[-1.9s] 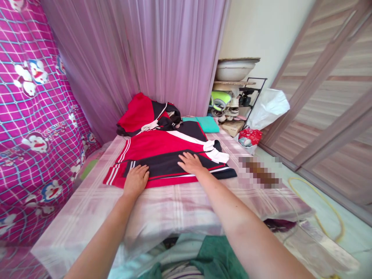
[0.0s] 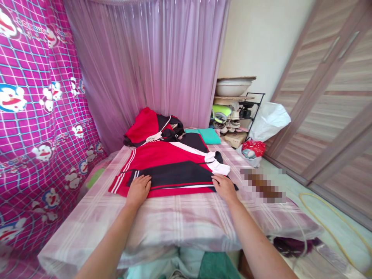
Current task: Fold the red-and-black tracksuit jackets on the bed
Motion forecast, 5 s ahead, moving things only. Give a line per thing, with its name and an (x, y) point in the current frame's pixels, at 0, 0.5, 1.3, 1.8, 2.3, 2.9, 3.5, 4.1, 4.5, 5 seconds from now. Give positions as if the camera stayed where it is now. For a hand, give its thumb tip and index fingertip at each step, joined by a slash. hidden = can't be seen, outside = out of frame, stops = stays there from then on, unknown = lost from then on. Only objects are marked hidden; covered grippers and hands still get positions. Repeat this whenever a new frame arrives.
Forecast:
right hand: (214, 179)/(210, 177) (214, 179)/(209, 178) (214, 179)/(209, 178) (214, 179)/(209, 178) (214, 179)/(210, 178) (214, 179)/(209, 178) (214, 179)/(209, 178) (214, 179)/(210, 178) (215, 180)/(210, 178) (223, 178)/(223, 176)

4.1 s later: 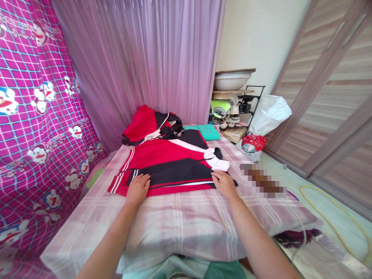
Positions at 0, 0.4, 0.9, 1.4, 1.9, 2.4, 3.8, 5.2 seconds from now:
left hand: (149, 181)/(151, 177) (150, 181)/(152, 177) (150, 181)/(151, 175) (152, 181)/(153, 176) (153, 180)/(154, 175) (152, 182)/(154, 176) (167, 176)/(162, 169) (162, 176)/(159, 168)
right hand: (214, 176)/(209, 174) (215, 176)/(210, 174) (223, 174)/(223, 172) (223, 175)/(222, 174) (224, 176)/(223, 176) (220, 175)/(217, 174) (197, 169)/(198, 163) (200, 169)/(199, 164)

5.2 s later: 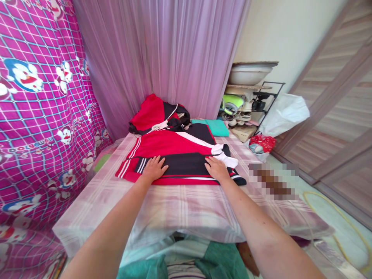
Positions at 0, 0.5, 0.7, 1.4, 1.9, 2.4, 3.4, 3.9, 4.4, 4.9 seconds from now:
left hand: (167, 166)/(164, 158) (167, 167)/(164, 159) (168, 164)/(164, 159) (179, 158)/(176, 154) (179, 153)/(177, 154) (178, 157)/(177, 153) (188, 135)/(185, 132) (188, 132)/(187, 130) (204, 144)/(204, 144) (210, 139)/(212, 138)
right hand: (206, 163)/(205, 158) (206, 163)/(205, 159) (204, 159)/(203, 156) (211, 148)/(214, 146) (205, 144)/(202, 144) (218, 139)/(217, 138) (221, 139)/(219, 137) (220, 138)/(218, 137) (225, 139)/(222, 136) (226, 140)/(224, 138)

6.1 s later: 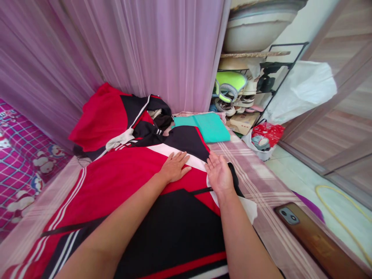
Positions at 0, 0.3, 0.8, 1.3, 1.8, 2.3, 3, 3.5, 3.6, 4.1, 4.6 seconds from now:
left hand: (191, 167)/(190, 156) (168, 165)/(168, 154) (121, 161)/(117, 152) (176, 191)/(174, 177) stops
right hand: (222, 154)/(210, 151) (221, 155)/(210, 152) (219, 155)/(209, 153) (188, 171)/(188, 165) (217, 161)/(214, 154) (223, 178)/(223, 179) (228, 181)/(227, 181) (210, 173)/(206, 166) (216, 173)/(211, 166) (206, 173)/(202, 173) (238, 199)/(232, 191)

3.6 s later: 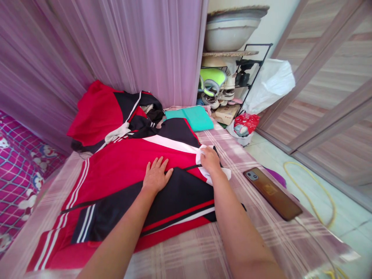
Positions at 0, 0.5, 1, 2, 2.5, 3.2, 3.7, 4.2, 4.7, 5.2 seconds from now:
red-and-black tracksuit jacket: (157, 173) (158, 174) (157, 174) (158, 174) (158, 174) (158, 173) (159, 173) (153, 174) (150, 176) (149, 178)
right hand: (202, 154)/(199, 150) (195, 154)/(191, 155) (218, 170)/(215, 165) (214, 176)/(217, 176) (223, 176)/(228, 177) (189, 164)/(186, 166) (180, 158)/(177, 156) (182, 167)/(181, 162) stops

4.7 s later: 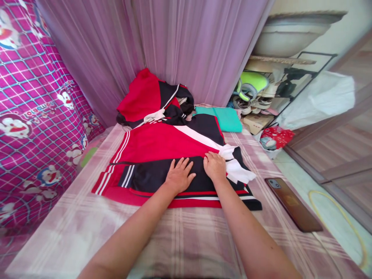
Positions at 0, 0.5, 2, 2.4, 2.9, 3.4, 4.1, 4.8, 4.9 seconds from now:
left hand: (195, 174)/(194, 163) (161, 172)/(160, 161) (162, 172)/(160, 161) (162, 174)/(164, 164) (146, 167)/(142, 158) (133, 161)/(132, 153) (159, 175)/(158, 163) stops
right hand: (206, 157)/(205, 154) (206, 157)/(205, 155) (199, 172)/(201, 163) (202, 171)/(204, 163) (202, 172)/(205, 163) (202, 172)/(205, 163) (198, 170)/(200, 161) (203, 156)/(202, 151) (207, 148)/(206, 143)

